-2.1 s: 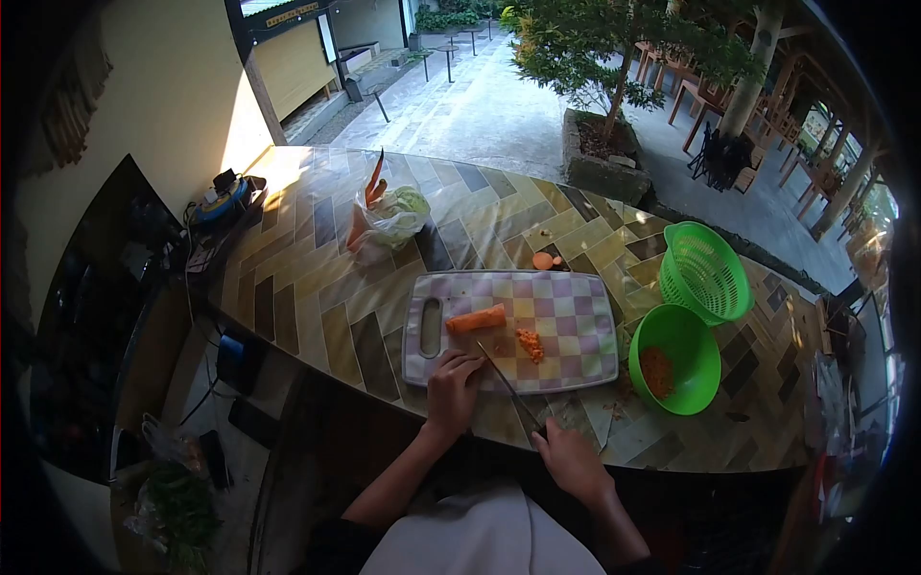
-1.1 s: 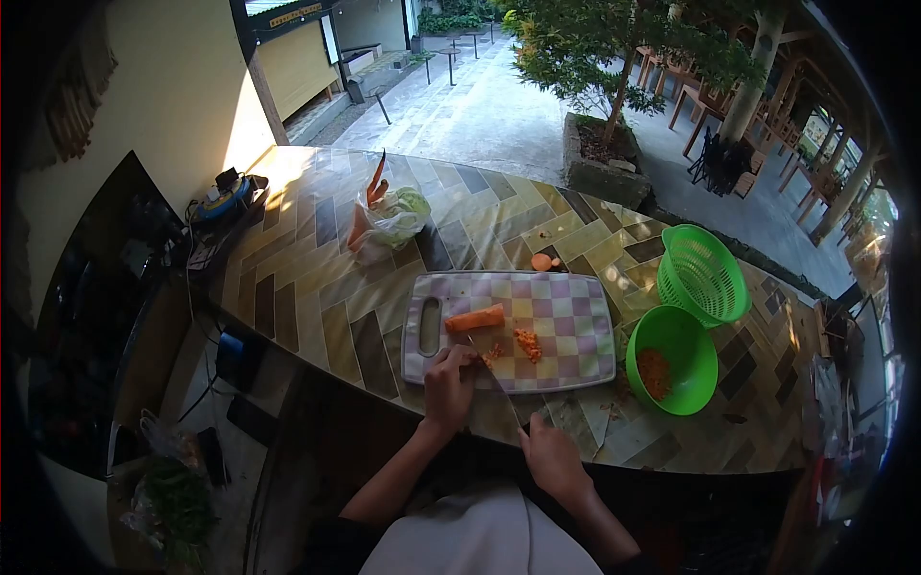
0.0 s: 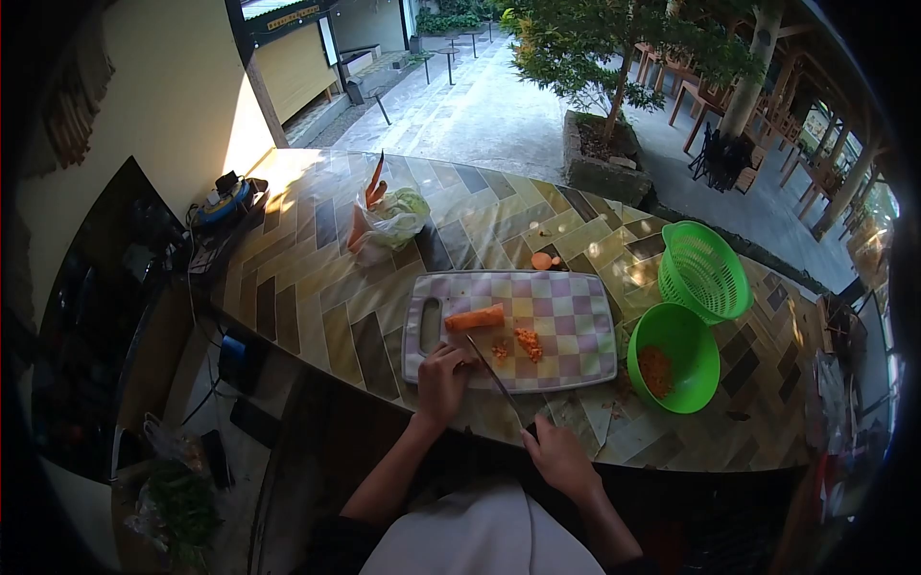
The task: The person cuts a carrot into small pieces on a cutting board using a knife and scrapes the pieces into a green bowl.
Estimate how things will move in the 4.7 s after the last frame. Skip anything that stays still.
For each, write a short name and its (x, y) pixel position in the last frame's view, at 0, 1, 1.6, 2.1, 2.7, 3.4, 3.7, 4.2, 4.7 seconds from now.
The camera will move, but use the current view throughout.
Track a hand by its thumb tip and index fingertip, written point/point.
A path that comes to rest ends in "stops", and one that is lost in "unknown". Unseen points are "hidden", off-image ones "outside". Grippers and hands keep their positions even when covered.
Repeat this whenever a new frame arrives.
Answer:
kitchen knife with dark handle: (505, 394) (518, 385) (502, 393) (539, 385) (568, 385) (573, 391) (570, 386) (522, 397) (542, 380)
left hand: (469, 366)/(469, 361) (476, 371)/(476, 365) (468, 366)/(459, 355) (483, 363)/(479, 358) (529, 345)/(522, 333) (522, 326)/(524, 318) (509, 318)/(512, 308) (467, 327)/(461, 321) (484, 329)/(483, 306)
right hand: (522, 432)/(538, 434) (534, 425)/(552, 426) (520, 430)/(535, 428) (555, 425)/(573, 425) (579, 428)/(598, 421) (590, 438)/(606, 431) (582, 434)/(585, 440) (552, 433)/(560, 437) (560, 417)/(567, 428)

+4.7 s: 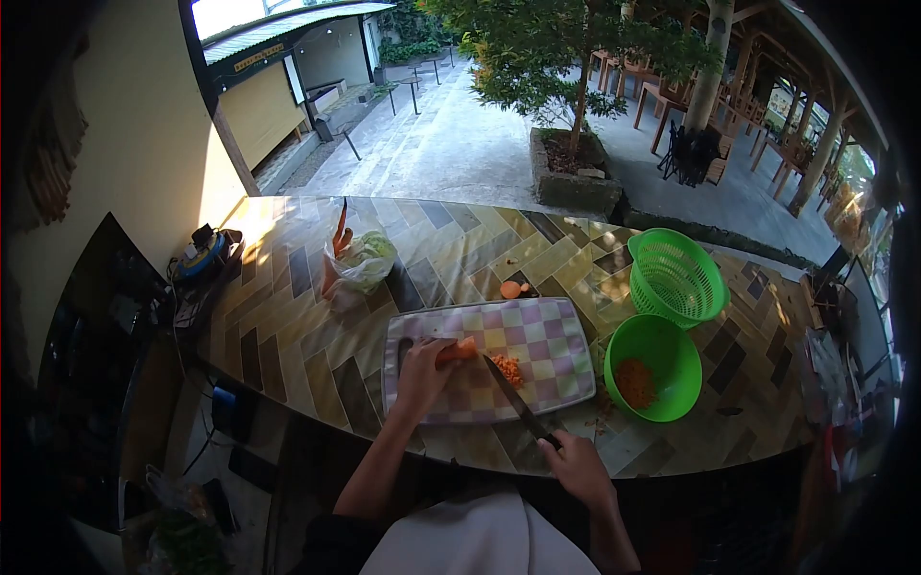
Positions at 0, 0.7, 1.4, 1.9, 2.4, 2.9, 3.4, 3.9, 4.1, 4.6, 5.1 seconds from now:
kitchen knife with dark handle: (520, 407) (537, 390) (522, 393) (502, 393) (496, 403) (480, 365) (500, 401) (541, 409) (539, 410) (536, 415) (527, 412)
large peeled carrot chunk: (452, 352) (459, 373) (469, 381) (467, 380) (469, 381) (469, 382) (467, 380) (453, 357) (455, 348) (447, 351) (447, 351)
round carrot slice: hidden hidden hidden hidden hidden hidden (493, 372) (493, 372) (493, 372) (494, 383) (451, 387)
pile of diced carrot: (507, 369) (525, 354) (526, 362) stops
left hand: (458, 363)/(455, 341) (466, 385)/(461, 364) (468, 391)/(474, 369) (466, 391)/(473, 371) (466, 392)/(471, 370) (468, 392)/(472, 371) (466, 392)/(469, 369) (458, 368)/(458, 344) (459, 361)/(462, 332) (490, 396)/(501, 369) (461, 397)/(457, 375)
right hand: (542, 441)/(551, 450) (552, 429)/(563, 439) (539, 433)/(550, 437) (519, 436)/(532, 438) (506, 438)/(523, 437) (490, 401)/(506, 402) (513, 439)/(528, 441) (556, 456)/(570, 471) (552, 454)/(564, 466) (550, 457)/(561, 465) (543, 446)/(556, 452)

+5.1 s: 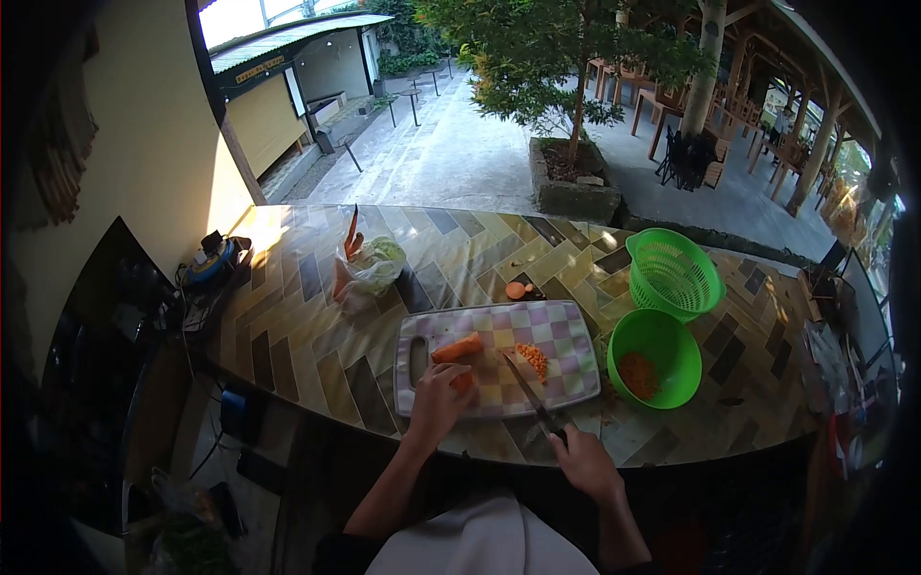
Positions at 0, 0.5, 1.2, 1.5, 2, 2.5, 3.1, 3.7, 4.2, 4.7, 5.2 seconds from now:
kitchen knife with dark handle: (535, 404) (536, 395) (566, 374) (566, 383) (544, 381) (566, 373) (679, 380) (680, 386) (681, 386) (583, 396) (576, 379)
round carrot slice: (462, 381) (489, 383) hidden hidden hidden hidden (497, 379) stops
pile of diced carrot: (531, 358) (531, 358) (531, 358) (535, 358) (529, 359) (546, 344) (663, 356) (639, 377) stops
left hand: (472, 391)/(468, 370) (493, 393)/(495, 372) (504, 387)/(511, 363) (522, 369)/(530, 336) (519, 365)/(534, 350) (541, 348)/(548, 331) (665, 359)/(673, 338) (653, 381)/(660, 372) (650, 366)/(653, 358) (509, 376)/(512, 362) (510, 366)/(519, 353)
right hand: (552, 436)/(565, 442) (548, 425)/(561, 434) (568, 411)/(572, 428) (571, 410)/(570, 427) (548, 408)/(549, 421) (573, 396)/(569, 412) (677, 418)/(682, 418) (676, 422)/(674, 429) (678, 418)/(672, 433) (594, 419)/(599, 428) (593, 405)/(598, 407)

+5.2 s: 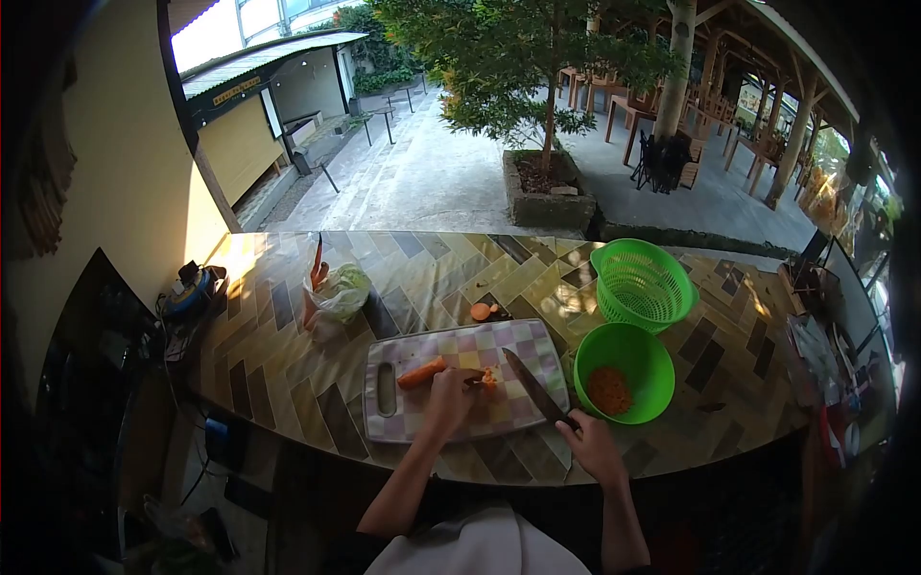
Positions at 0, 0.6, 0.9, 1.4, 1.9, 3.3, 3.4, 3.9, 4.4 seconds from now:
kitchen knife with dark handle: (541, 398) (535, 412) (530, 414) (517, 424) (592, 398) (643, 398) (640, 391) (521, 423) (516, 424)
left hand: (475, 388)/(483, 375) (479, 384)/(488, 376) (475, 384)/(485, 372) (491, 388)/(495, 380) (571, 360)/(578, 348) (603, 389)/(601, 382) (592, 377)/(586, 373) (478, 397)/(488, 386) (484, 411)/(492, 402)
right hand: (559, 424)/(566, 424) (559, 434)/(569, 438) (546, 442)/(554, 443) (526, 443)/(529, 453) (602, 434)/(597, 447) (647, 435)/(650, 441) (643, 433)/(643, 443) (532, 449)/(540, 453) (529, 453)/(535, 458)

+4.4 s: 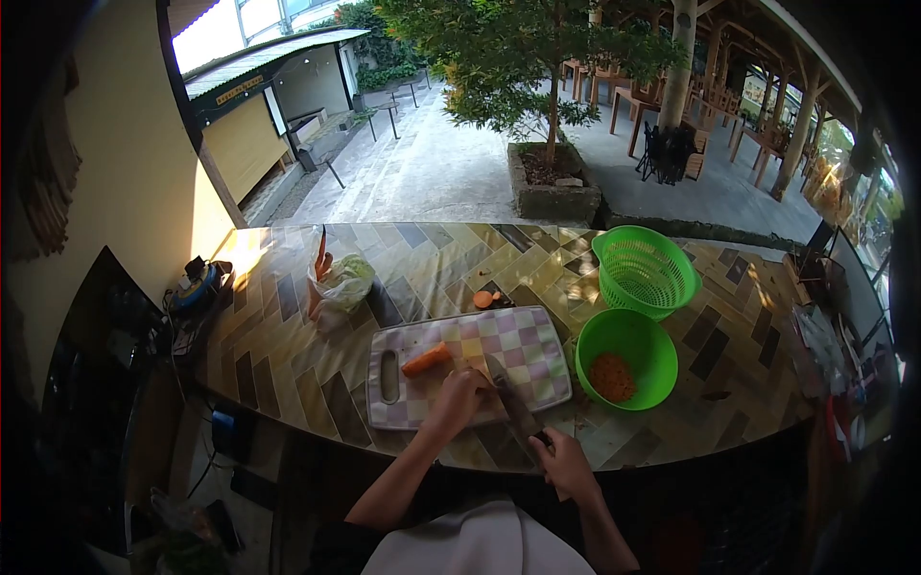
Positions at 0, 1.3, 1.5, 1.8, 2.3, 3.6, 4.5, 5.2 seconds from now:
kitchen knife with dark handle: (518, 410) (528, 416) (575, 404) (633, 389) (606, 394) (632, 421) (611, 404) (518, 384)
round carrot slice: (458, 389) (458, 389) (458, 389) (458, 389) (458, 389) (458, 389) (458, 389) (483, 362)
left hand: (486, 398)/(494, 389) (503, 388)/(505, 380) (549, 362)/(552, 353) (598, 368)/(600, 360) (545, 374)/(533, 368) (591, 363)/(593, 357) (556, 363)/(552, 348) (487, 372)/(485, 358)
right hand: (530, 439)/(536, 445) (539, 446)/(538, 452) (584, 433)/(581, 444) (640, 426)/(648, 426) (615, 439)/(615, 446) (642, 459)/(641, 463) (622, 447)/(623, 458) (527, 415)/(534, 420)

